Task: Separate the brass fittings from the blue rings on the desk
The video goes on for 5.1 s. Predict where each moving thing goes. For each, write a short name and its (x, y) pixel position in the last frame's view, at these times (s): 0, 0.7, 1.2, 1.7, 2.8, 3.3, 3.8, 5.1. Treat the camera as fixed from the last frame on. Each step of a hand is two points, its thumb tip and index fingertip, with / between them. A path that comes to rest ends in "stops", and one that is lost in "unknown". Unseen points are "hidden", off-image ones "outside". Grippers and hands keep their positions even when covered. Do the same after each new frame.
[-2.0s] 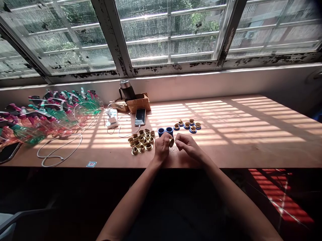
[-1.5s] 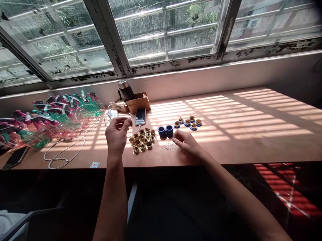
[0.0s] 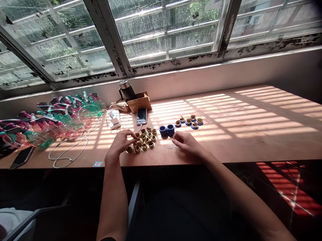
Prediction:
left hand: (141, 139)/(137, 140) (138, 137)/(137, 137) (136, 135)/(137, 132) (135, 129)/(132, 128) (138, 132)/(142, 129) (139, 133)/(145, 132) (142, 133)/(146, 132) (152, 128)/(156, 126)
right hand: (173, 141)/(175, 143) (173, 142)/(175, 143) (174, 144)/(174, 145) (178, 139)/(177, 139) (192, 130)/(192, 124) (192, 131)/(192, 124) (192, 131)/(191, 127) unknown

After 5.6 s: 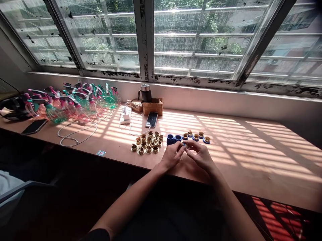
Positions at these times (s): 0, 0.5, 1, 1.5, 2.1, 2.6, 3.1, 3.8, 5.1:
left hand: (186, 147)/(185, 150) (187, 149)/(184, 153) (186, 147)/(185, 151) (187, 148)/(186, 151) (187, 147)/(184, 145) stops

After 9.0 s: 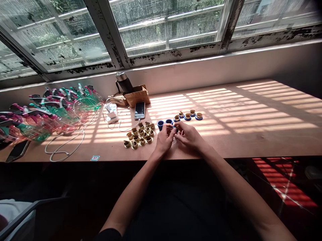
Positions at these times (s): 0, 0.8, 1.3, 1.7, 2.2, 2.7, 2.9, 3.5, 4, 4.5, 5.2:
brass fitting: (176, 129) (175, 129) (175, 129) (173, 130) (172, 129) (170, 129) (168, 128) (173, 129) (174, 130) (174, 131) (174, 133)
left hand: (176, 129)/(174, 127) (177, 130)/(174, 126) (176, 129)/(174, 126) (173, 128)/(173, 126) (170, 127)/(172, 126) (171, 126)/(170, 126) (174, 128)/(171, 125) (177, 130)/(174, 123) (177, 132)/(176, 124) (179, 133)/(177, 127) (183, 136)/(178, 130)
right hand: (177, 134)/(174, 128) (177, 132)/(175, 128) (177, 132)/(173, 126) (175, 136)/(171, 128) (173, 136)/(173, 129) (176, 131)/(177, 125) (176, 134)/(177, 129) (179, 131)/(174, 128) (176, 133)/(177, 133) (177, 129)/(176, 133) (176, 129)/(181, 135)

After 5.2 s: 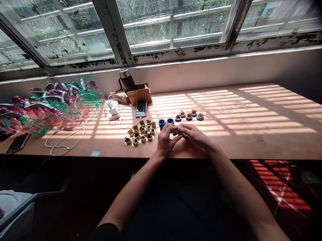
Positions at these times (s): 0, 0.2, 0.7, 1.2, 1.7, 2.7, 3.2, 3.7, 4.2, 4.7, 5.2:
brass fitting: (176, 132) (176, 132) (179, 131) (168, 128) (177, 130) (185, 137) stops
brass fitting: hidden hidden hidden hidden (153, 125) (153, 125) (153, 125) (154, 127) (153, 116) (152, 117) (154, 126)
brass fitting with blue ring: (189, 116) (189, 116) (189, 116) (189, 116) (189, 116) hidden hidden hidden hidden hidden (181, 119)
left hand: (184, 135)/(179, 129) (184, 135)/(179, 129) (184, 136)/(179, 128) (169, 128)/(171, 123) (182, 134)/(179, 129) (176, 132)/(175, 138) (148, 122)/(150, 120) (155, 126)/(155, 126) (152, 120)/(152, 124) (153, 119)/(151, 119) (153, 124)/(155, 124)
right hand: (178, 128)/(182, 134) (178, 128)/(182, 134) (181, 128)/(187, 133) (175, 134)/(175, 136) (184, 134)/(184, 135) (171, 120)/(171, 118) (169, 123)/(170, 119) (170, 121)/(171, 117) (172, 119)/(172, 116) (173, 118)/(172, 116) (175, 117)/(174, 115)

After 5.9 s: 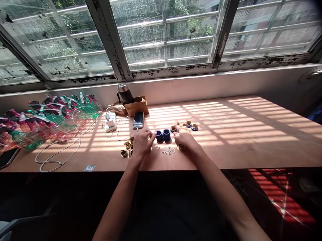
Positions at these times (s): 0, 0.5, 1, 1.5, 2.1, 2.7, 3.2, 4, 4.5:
brass fitting: (181, 147) (181, 147) (181, 147) (181, 147) (184, 149) (168, 139) (162, 136) (153, 144) (152, 144)
brass fitting with blue ring: (176, 131) (175, 135) (174, 133) (173, 129) (184, 128) (183, 129) stops
left hand: (156, 133)/(154, 139) (168, 141)/(165, 149) (170, 144)/(166, 151) (170, 143)/(167, 149) (185, 151)/(182, 149) (170, 141)/(168, 136) (166, 140)/(159, 131) (157, 148)/(158, 143) (157, 146)/(157, 146)
right hand: (175, 132)/(172, 130) (175, 135)/(173, 130) (174, 134)/(173, 130) (172, 131)/(173, 128) (183, 131)/(184, 127) (181, 132)/(182, 128) stops

